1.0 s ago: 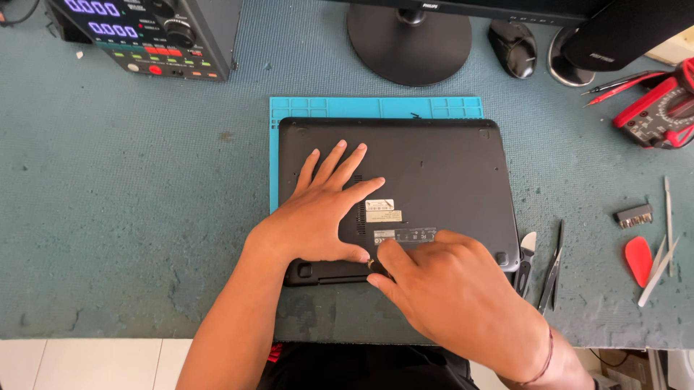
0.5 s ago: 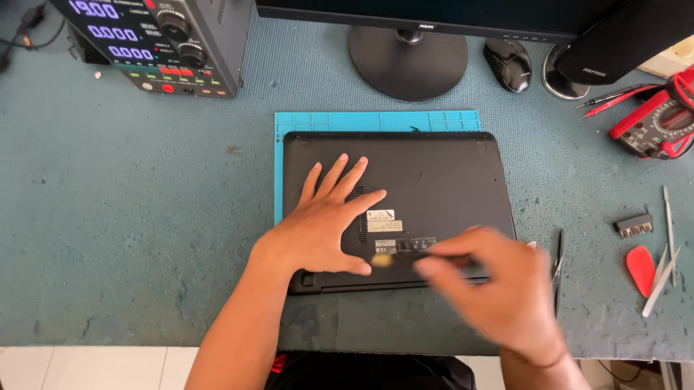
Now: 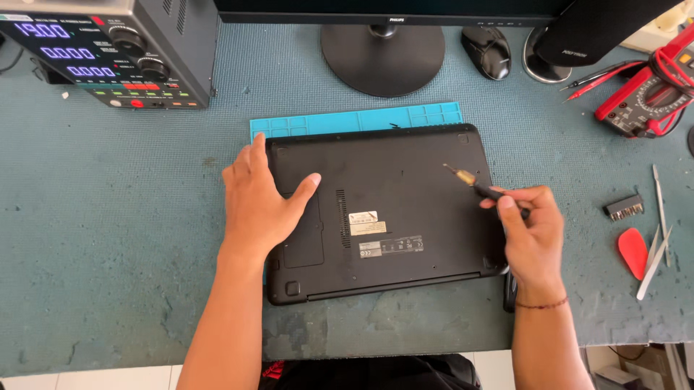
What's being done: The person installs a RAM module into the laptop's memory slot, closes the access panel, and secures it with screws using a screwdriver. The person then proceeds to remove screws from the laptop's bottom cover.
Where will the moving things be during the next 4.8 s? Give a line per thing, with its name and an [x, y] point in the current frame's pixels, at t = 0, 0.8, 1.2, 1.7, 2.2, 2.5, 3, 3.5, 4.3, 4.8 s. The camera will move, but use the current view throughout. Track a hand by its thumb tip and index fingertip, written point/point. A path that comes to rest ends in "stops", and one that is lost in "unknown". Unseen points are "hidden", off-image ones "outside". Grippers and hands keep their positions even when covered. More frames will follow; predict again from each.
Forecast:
black and red precision screwdriver: [490, 194] [501, 197] [460, 135] [438, 122] [433, 131] [408, 192] [413, 201] [415, 199] [421, 196] [422, 199]
left hand: [313, 178]/[257, 137] [318, 170]/[279, 144] [334, 200]/[314, 158] [359, 224]/[360, 188] [357, 209]/[353, 172] [365, 213]/[347, 153] [364, 212]/[368, 199] [364, 213]/[363, 194] [353, 204]/[358, 191] [351, 195]/[356, 190]
right hand: [505, 197]/[506, 198] [523, 206]/[520, 208] [476, 136]/[478, 134] [454, 119]/[449, 121] [455, 130]/[447, 132] [429, 184]/[423, 186] [433, 199]/[432, 193] [439, 199]/[439, 193] [446, 198]/[447, 192] [448, 199]/[450, 194]

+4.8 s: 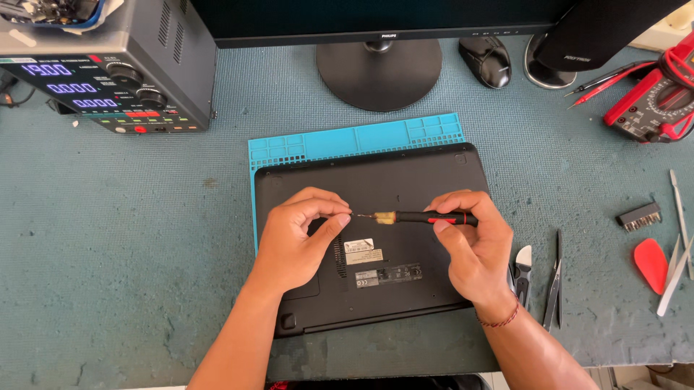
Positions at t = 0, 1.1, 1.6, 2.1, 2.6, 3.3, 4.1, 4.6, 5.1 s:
black and red precision screwdriver: [418, 218] [415, 223] [415, 222] [412, 220] [411, 215] [388, 206] [255, 146] [250, 150] [248, 148]
tiny black screw: [357, 214] [356, 217] [352, 213] [351, 212] [349, 209] [335, 208] hidden hidden hidden
left hand: [345, 217]/[350, 211] [347, 215]/[351, 213] [343, 208]/[346, 208] [344, 208]/[347, 207] [342, 207]/[345, 207] [261, 173]/[267, 165] [249, 158]/[252, 148] [250, 158]/[253, 149] [257, 162]/[258, 151]
right hand: [444, 218]/[446, 213] [439, 225]/[442, 224] [441, 227]/[442, 224] [439, 223]/[439, 220] [441, 212]/[436, 212] [410, 203]/[414, 194] [255, 139]/[246, 120] [253, 139]/[238, 124] [249, 138]/[234, 123]

